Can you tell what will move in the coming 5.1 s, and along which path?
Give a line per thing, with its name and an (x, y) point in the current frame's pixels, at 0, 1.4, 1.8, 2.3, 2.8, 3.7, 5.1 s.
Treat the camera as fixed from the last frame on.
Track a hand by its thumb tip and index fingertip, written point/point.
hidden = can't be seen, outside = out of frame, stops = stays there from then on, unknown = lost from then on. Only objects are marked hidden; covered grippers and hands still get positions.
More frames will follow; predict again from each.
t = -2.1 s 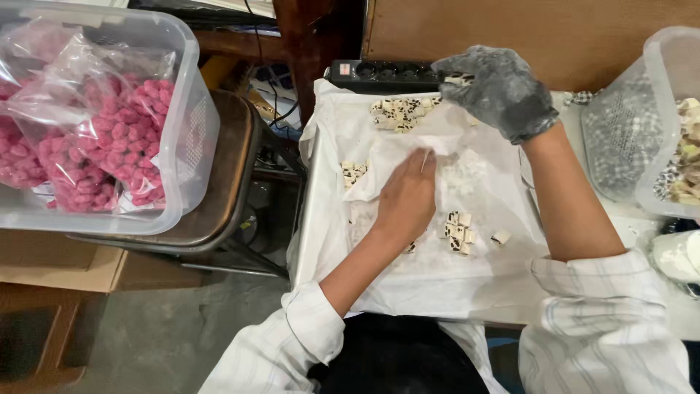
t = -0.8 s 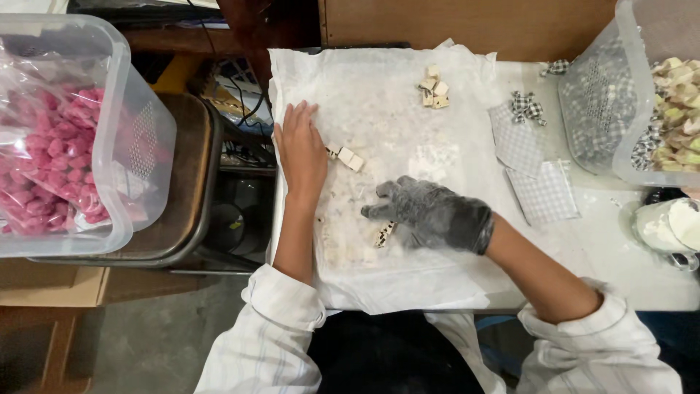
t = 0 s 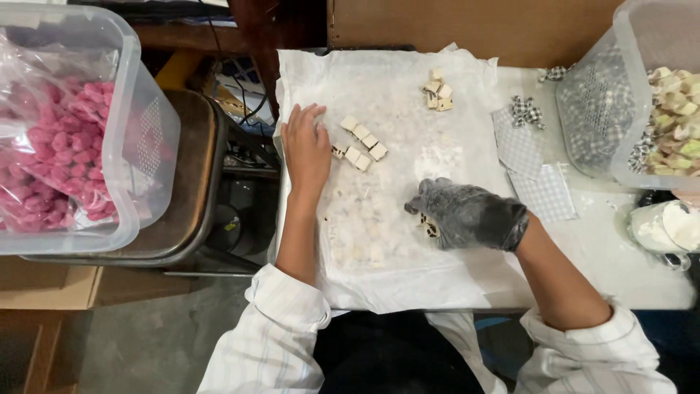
cluster of nougat pieces: (429, 224) (383, 119) stops
checkered candy wrapper: hidden hidden hidden (518, 163) (420, 72) (401, 124) (329, 67)
left hand: (320, 127)/(325, 110) (310, 117)/(318, 100) (331, 117)/(346, 102) (344, 118)/(360, 108) (418, 97)/(424, 107) (407, 126)/(400, 129) (312, 76)/(319, 79)
right hand: (445, 245)/(413, 203) (422, 99)/(426, 91) (474, 116)/(482, 97) (503, 145)/(505, 135) (422, 107)/(432, 90) (395, 147)/(403, 125) (415, 108)/(419, 84)

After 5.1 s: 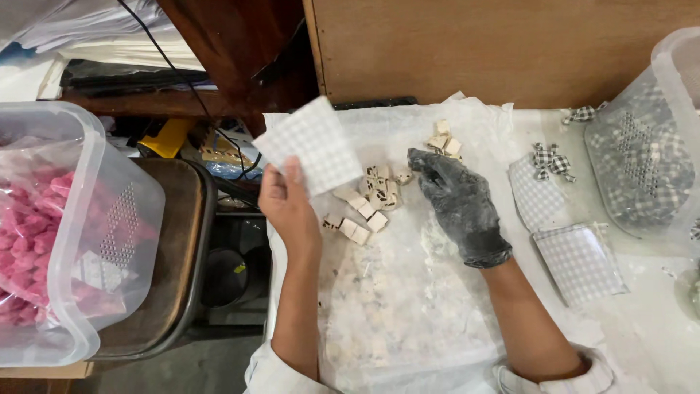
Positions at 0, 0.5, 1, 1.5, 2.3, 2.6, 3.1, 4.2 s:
single nougat cube: (404, 176) (417, 188) (441, 202) (442, 201) (428, 173) (398, 190) stops
checkered candy wrapper: (310, 147) (287, 148) (292, 147) (293, 146) (319, 154) (381, 164) (399, 183) (402, 186)
left hand: (291, 158)/(300, 159) (273, 161)/(278, 156) (278, 163)/(282, 156) (278, 162)/(283, 155) (312, 156)/(303, 145) (370, 174)/(379, 161) (380, 197)/(395, 190) (361, 177)/(373, 183)
right hand: (413, 178)/(415, 153) (422, 193)/(418, 163) (445, 224)/(442, 203) (431, 213)/(429, 187) (413, 183)/(416, 152) (400, 193)/(415, 157) (402, 191)/(425, 137) (401, 196)/(418, 145)

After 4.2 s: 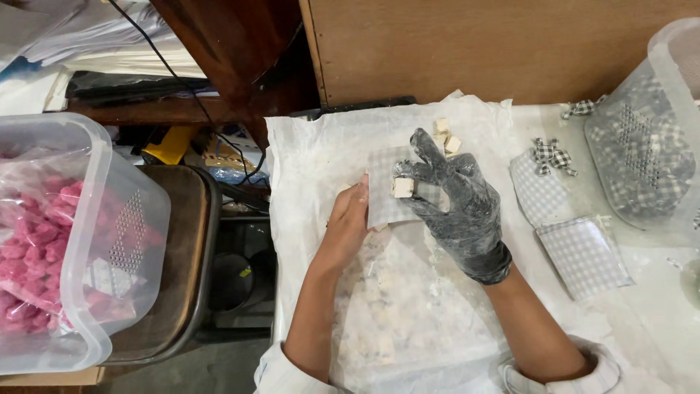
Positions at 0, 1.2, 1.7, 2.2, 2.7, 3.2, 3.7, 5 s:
checkered candy wrapper: (402, 185) (396, 176) (394, 181) (381, 160) (370, 161) (391, 188) (375, 184) (378, 183)
left hand: (362, 177)/(374, 184) (375, 180)/(384, 162) (381, 184)/(382, 166) (379, 192)/(372, 171) (370, 183)/(371, 167) (389, 188)/(383, 176) (397, 190)/(382, 179) (392, 190)/(379, 163)
right hand: (402, 194)/(417, 144) (407, 176)/(459, 115) (401, 193)/(408, 169) (396, 192)/(400, 181) (364, 207)/(367, 164) (390, 197)/(409, 168) (427, 177)/(418, 166) (420, 188)/(419, 172)

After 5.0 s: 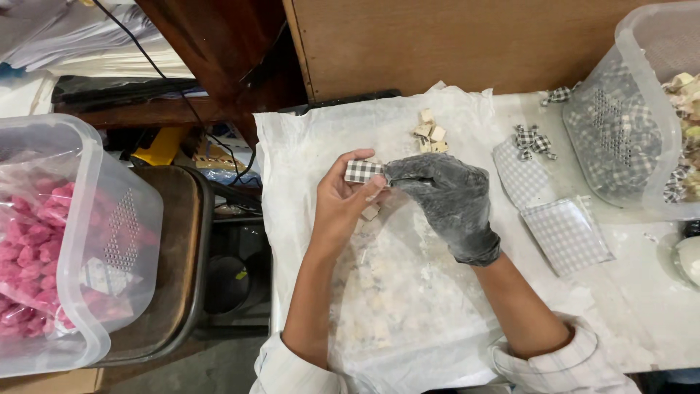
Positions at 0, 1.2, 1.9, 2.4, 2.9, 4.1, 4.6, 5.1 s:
checkered candy wrapper: (369, 173) (368, 175) (371, 173) (371, 167) (372, 171) (373, 152) (403, 153) (398, 161)
left hand: (382, 179)/(369, 154) (390, 183)/(358, 154) (375, 179)/(367, 153) (377, 179)/(346, 145) (381, 182)/(342, 146) (383, 167)/(385, 149) (393, 170)/(402, 136) (399, 173)/(393, 149)
right hand: (410, 175)/(408, 161) (390, 171)/(403, 150) (386, 173)/(406, 144) (392, 174)/(414, 143) (394, 177)/(415, 136) (390, 170)/(399, 137) (392, 165)/(408, 118) (395, 169)/(409, 120)

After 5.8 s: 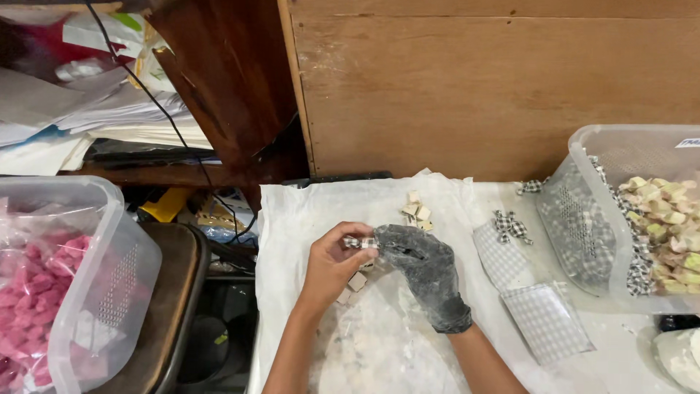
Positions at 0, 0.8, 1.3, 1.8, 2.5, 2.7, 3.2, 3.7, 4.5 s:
right hand: (385, 255)/(392, 231) (381, 255)/(386, 237) (380, 253)/(387, 237) (379, 249)/(384, 238) (376, 250)/(388, 240) (380, 252)/(388, 239) (378, 250)/(388, 234) stops

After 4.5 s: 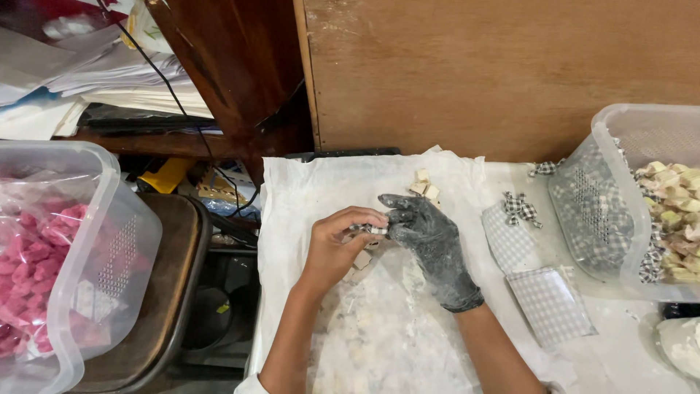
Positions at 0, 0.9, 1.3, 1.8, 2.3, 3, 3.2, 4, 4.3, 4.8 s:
left hand: (384, 236)/(383, 224) (385, 238)/(378, 212) (388, 237)/(383, 214) (386, 235)/(386, 215) (389, 237)/(383, 216) (385, 235)/(378, 203) (380, 229)/(374, 210) (386, 240)/(373, 200) (379, 229)/(366, 185) (383, 239)/(375, 184)
right hand: (382, 227)/(393, 199) (416, 218)/(406, 201) (389, 220)/(401, 200) (389, 226)/(394, 196) (396, 226)/(411, 189) (395, 227)/(412, 195) (396, 227)/(424, 187) (394, 230)/(415, 191) (382, 234)/(403, 210) (385, 227)/(393, 200)

